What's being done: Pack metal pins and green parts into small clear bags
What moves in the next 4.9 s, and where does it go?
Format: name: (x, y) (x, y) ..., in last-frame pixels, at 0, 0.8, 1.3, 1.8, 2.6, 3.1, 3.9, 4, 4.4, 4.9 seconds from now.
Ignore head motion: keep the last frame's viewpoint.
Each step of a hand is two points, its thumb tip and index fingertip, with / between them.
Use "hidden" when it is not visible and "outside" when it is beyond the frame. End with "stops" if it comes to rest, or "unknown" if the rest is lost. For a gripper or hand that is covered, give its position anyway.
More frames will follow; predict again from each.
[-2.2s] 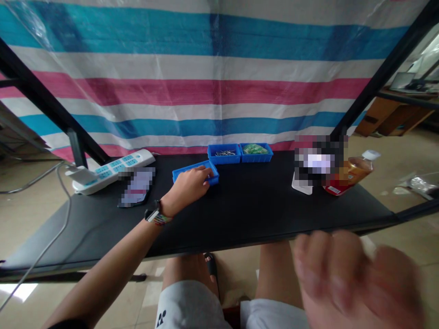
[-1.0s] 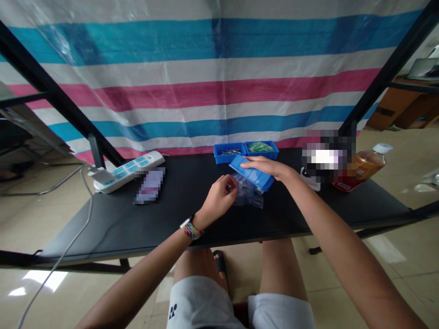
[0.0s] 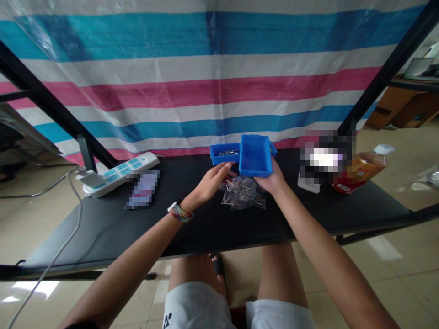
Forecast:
blue plastic bin: (255, 155) (188, 157) (192, 156) stops
blue plastic bin: (224, 154) (227, 155) (227, 159) (227, 161) (246, 162) (265, 160) (261, 168) (258, 169) (251, 171) (249, 170)
bunch of small clear bags: (242, 193) (242, 193) (242, 193) (242, 193) (249, 192) (246, 190) (230, 176) (229, 175) (229, 176) (231, 178)
bunch of metal pins: (226, 154) (227, 154) (228, 159) (228, 162) (247, 162) (266, 160) (261, 171) (258, 171) (251, 175) (242, 178)
left hand: (232, 165)/(237, 167) (177, 155)/(173, 156) (189, 154)/(183, 147) (201, 158)/(196, 147) (251, 207)/(262, 195) (251, 198)/(255, 187) (231, 170)/(231, 171) stops
right hand: (257, 146)/(245, 150) (238, 165)/(235, 159) (240, 160)/(245, 159) (240, 162)/(243, 168) (260, 153)/(260, 158) (280, 163)/(282, 158) (266, 180)/(281, 169) (261, 182)/(277, 169) (255, 189)/(267, 168) (254, 191)/(259, 169)

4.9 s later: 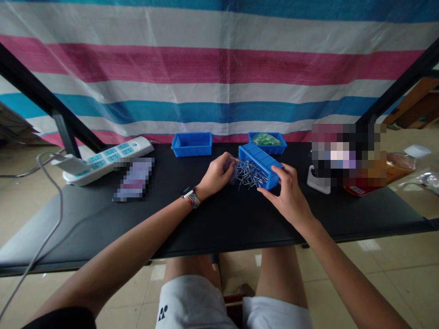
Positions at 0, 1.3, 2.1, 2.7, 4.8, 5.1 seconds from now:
blue plastic bin: (260, 165) (249, 129) (226, 142) stops
blue plastic bin: (268, 143) (268, 143) (268, 143) (268, 143) (267, 149) (267, 157)
bunch of small clear bags: (234, 172) (248, 189) (247, 191) (248, 191) (246, 189) (240, 185)
bunch of bagged green parts: (266, 140) (266, 140) (266, 140) (266, 140) (269, 144) (269, 153)
left hand: (235, 164)/(235, 164) (246, 180)/(248, 165) (248, 185)/(248, 172) (248, 185)/(247, 172) (252, 203)/(258, 179) (253, 196)/(256, 181)
right hand: (260, 189)/(270, 165) (263, 125)/(265, 118) (243, 135)/(244, 130) (218, 150)/(214, 143) (281, 149)/(284, 148) (285, 154)/(286, 153)

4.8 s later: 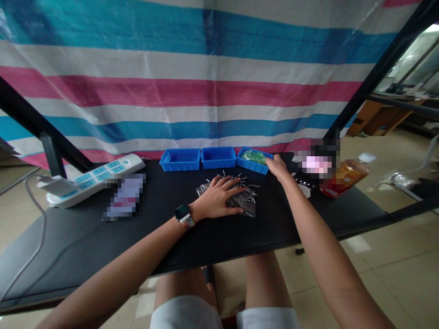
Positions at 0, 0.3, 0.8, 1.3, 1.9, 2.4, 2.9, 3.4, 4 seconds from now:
blue plastic bin: (254, 161) (255, 168) (254, 173) (258, 174) (265, 163) (274, 158) (255, 154) (251, 156) (250, 156)
bunch of small clear bags: (237, 199) (231, 195) (233, 196) (231, 195) (215, 191) (210, 194) stops
bunch of bagged green parts: (254, 156) (255, 164) (254, 171) (258, 179) (255, 192) stops
left hand: (243, 212)/(247, 189) (243, 205)/(245, 190) (242, 204)/(245, 190) (243, 205)/(245, 191) (242, 205)/(243, 186) (252, 218)/(252, 191) (252, 229)/(263, 208) (252, 230)/(263, 208) (247, 215)/(259, 202)
right hand: (267, 160)/(269, 159) (270, 164)/(271, 164) (271, 170)/(274, 169) (278, 169)/(280, 168) (273, 170)/(272, 168) (284, 158)/(285, 154) (265, 147)/(267, 146) (258, 147)/(260, 148) (264, 154)/(269, 148)

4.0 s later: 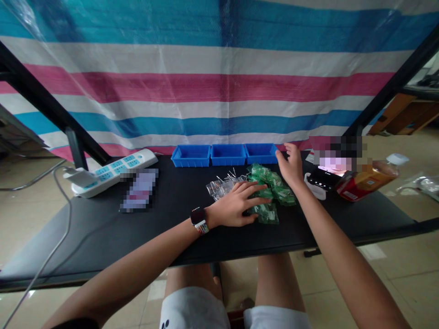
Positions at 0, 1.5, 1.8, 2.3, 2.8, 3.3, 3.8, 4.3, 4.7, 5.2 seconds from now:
bunch of small clear bags: (220, 190) (226, 193) (214, 197) (216, 199) (214, 199) (216, 194) (224, 198) (220, 187) (227, 184) (238, 184)
bunch of metal pins: (230, 178) hidden (228, 198) hidden hidden hidden hidden (243, 215) stops
bunch of bagged green parts: (269, 191) (247, 192) (240, 194) (240, 197) (238, 200) (237, 198) stops
left hand: (257, 214)/(271, 201) (232, 191)/(236, 190) (229, 176)/(231, 176) (242, 179)/(247, 176) (251, 190)/(251, 170) (226, 179)/(233, 163) (230, 187)/(233, 177) (220, 177)/(225, 168) (231, 195)/(233, 173) (235, 201)/(231, 184)
right hand: (277, 152)/(282, 146) (250, 200)/(242, 182) (241, 201)/(235, 183) (255, 191)/(253, 189) (250, 213)/(252, 181) (241, 228)/(233, 184) (237, 199)/(226, 186) (232, 173)/(232, 171) (244, 177)/(243, 165) (255, 201)/(257, 172)

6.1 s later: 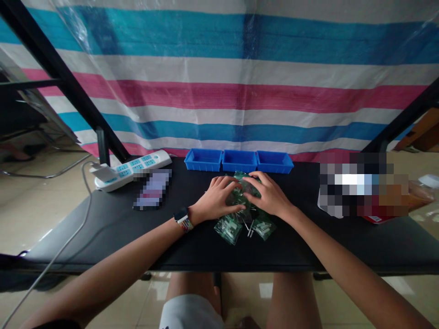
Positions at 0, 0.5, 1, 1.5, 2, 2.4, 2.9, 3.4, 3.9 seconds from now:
small bag of green parts: hidden (239, 186) (242, 181) (242, 182) (241, 182) (242, 181) (242, 183) (257, 171) (271, 160)
left hand: (245, 208)/(242, 190) (235, 189)/(237, 185) (234, 186)/(235, 179) (233, 185)/(237, 183) (235, 186)/(236, 174) (233, 186)/(240, 182) (235, 188)/(236, 182) (231, 194)/(237, 186) (230, 190)/(229, 191)
right hand: (244, 194)/(241, 180) (243, 190)/(238, 188) (246, 183)/(246, 174) (251, 181)/(247, 176) (246, 186)/(245, 173) (248, 185)/(246, 169) (248, 181)/(248, 180) (271, 167)/(271, 156) (256, 184)/(249, 180)

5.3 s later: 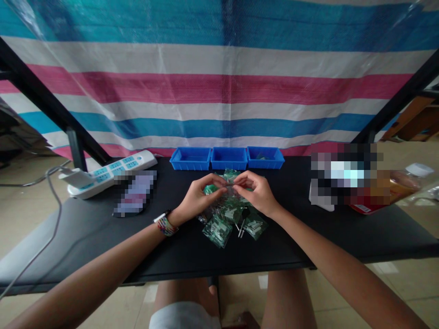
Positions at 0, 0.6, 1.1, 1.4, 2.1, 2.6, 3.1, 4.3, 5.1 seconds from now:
small clear bag: (229, 190) (195, 157) (195, 157) (195, 157) (195, 157) (195, 157) (195, 157) hidden hidden
small clear bag: hidden hidden (235, 195) (241, 185) (228, 183) (230, 185) (231, 184) hidden (196, 159)
left hand: (228, 189)/(226, 186) (195, 160)/(189, 165) (183, 156)/(181, 158) (199, 166)/(196, 169) (229, 191)/(221, 197) (230, 190)/(223, 202) (228, 192)/(227, 193) (188, 156)/(183, 151) (229, 192)/(228, 191)
right hand: (232, 187)/(235, 183) (241, 188)/(238, 187) (240, 194)/(240, 194) (243, 182)/(248, 180) (228, 195)/(232, 192) (232, 195)/(229, 197) (233, 193)/(233, 183) (241, 198)/(227, 194) (234, 188)/(233, 182)

